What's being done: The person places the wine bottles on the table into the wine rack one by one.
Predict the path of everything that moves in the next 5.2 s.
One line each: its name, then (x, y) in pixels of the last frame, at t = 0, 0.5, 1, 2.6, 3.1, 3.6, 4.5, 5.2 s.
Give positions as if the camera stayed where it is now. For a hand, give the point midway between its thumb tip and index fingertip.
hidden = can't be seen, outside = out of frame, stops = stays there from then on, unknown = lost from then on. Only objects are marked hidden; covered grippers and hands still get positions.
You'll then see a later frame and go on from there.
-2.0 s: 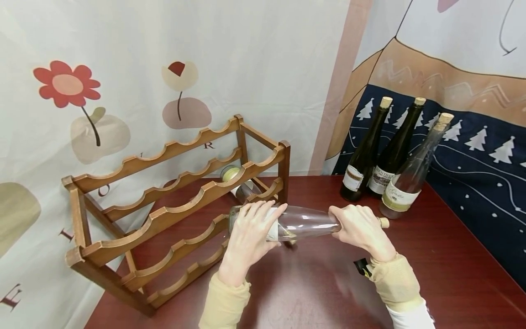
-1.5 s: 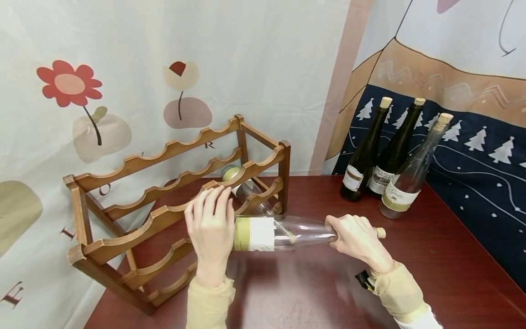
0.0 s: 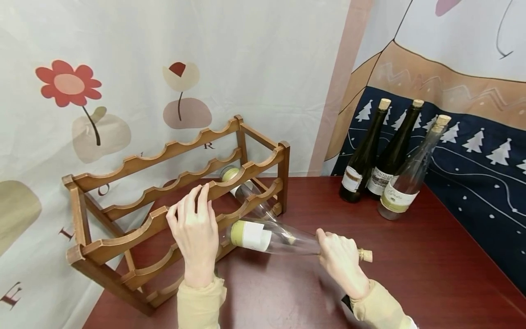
clear wine bottle with green and white label: (284, 241) (275, 241) (263, 239) (237, 227) (233, 222) stops
right hand: (321, 248) (307, 249) (293, 255) (254, 253) (244, 247) stops

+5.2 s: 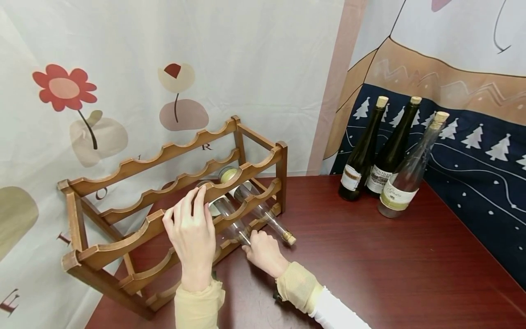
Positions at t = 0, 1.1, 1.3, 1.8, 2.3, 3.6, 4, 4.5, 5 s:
right hand: (242, 246) (242, 247) (242, 246) (243, 246) (243, 246) (345, 177) (410, 152) (420, 137) (409, 137)

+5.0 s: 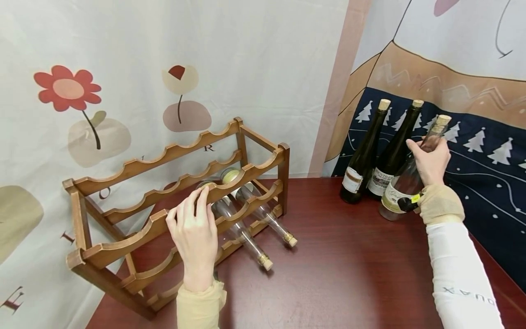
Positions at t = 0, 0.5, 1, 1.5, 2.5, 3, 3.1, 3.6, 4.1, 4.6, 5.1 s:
clear wine bottle with green and white label: (412, 174) (411, 174) (412, 177) (412, 182) (403, 197) (398, 205) (395, 207) (387, 208) (372, 213) (356, 217) (349, 219)
right hand: (411, 139) (413, 139) (420, 143) (424, 149) (424, 173) (425, 186) (425, 187) (416, 189) (404, 192) (389, 194) (385, 196)

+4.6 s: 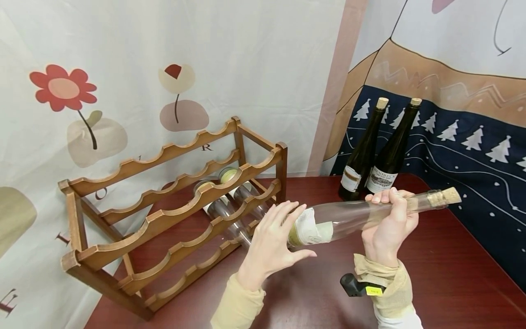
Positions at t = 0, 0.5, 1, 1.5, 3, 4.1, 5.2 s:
clear wine bottle with green and white label: (353, 218) (346, 220) (343, 221) (336, 220) (304, 212) (304, 227) (304, 228)
left hand: (303, 231) (305, 233) (300, 230) (295, 230) (270, 221) (272, 227) (270, 223)
right hand: (387, 194) (383, 196) (382, 196) (374, 192) (330, 207) (332, 233) (331, 237)

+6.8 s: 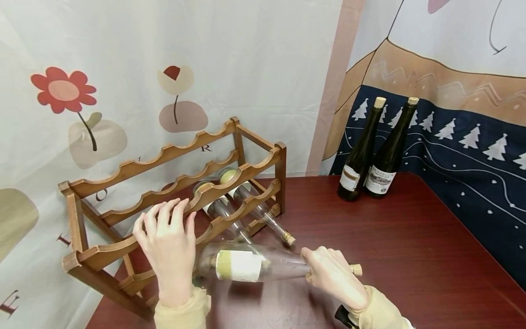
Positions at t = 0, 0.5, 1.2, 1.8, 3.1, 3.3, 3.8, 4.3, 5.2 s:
clear wine bottle with green and white label: (275, 266) (266, 271) (254, 273) (241, 274) (213, 257) (210, 253) (205, 249) stops
right hand: (306, 272) (294, 280) (279, 291) (258, 296) (218, 284) (212, 279) (207, 274) (204, 276) (209, 274)

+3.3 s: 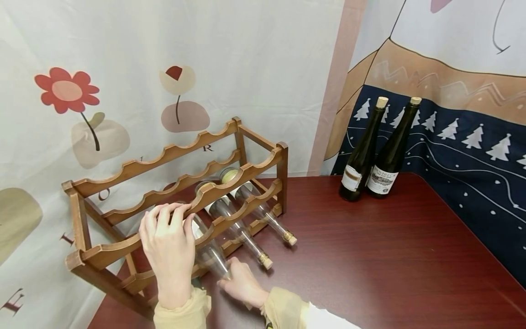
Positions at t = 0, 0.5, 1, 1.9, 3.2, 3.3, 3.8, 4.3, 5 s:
clear wine bottle with green and white label: (211, 252) (207, 248) (206, 246) (206, 246) (206, 245) (206, 245) (206, 244) (205, 243) (203, 239)
right hand: (214, 279) (208, 274) (206, 275) (210, 273) (211, 272) (212, 272) (211, 271) (209, 272) (209, 267)

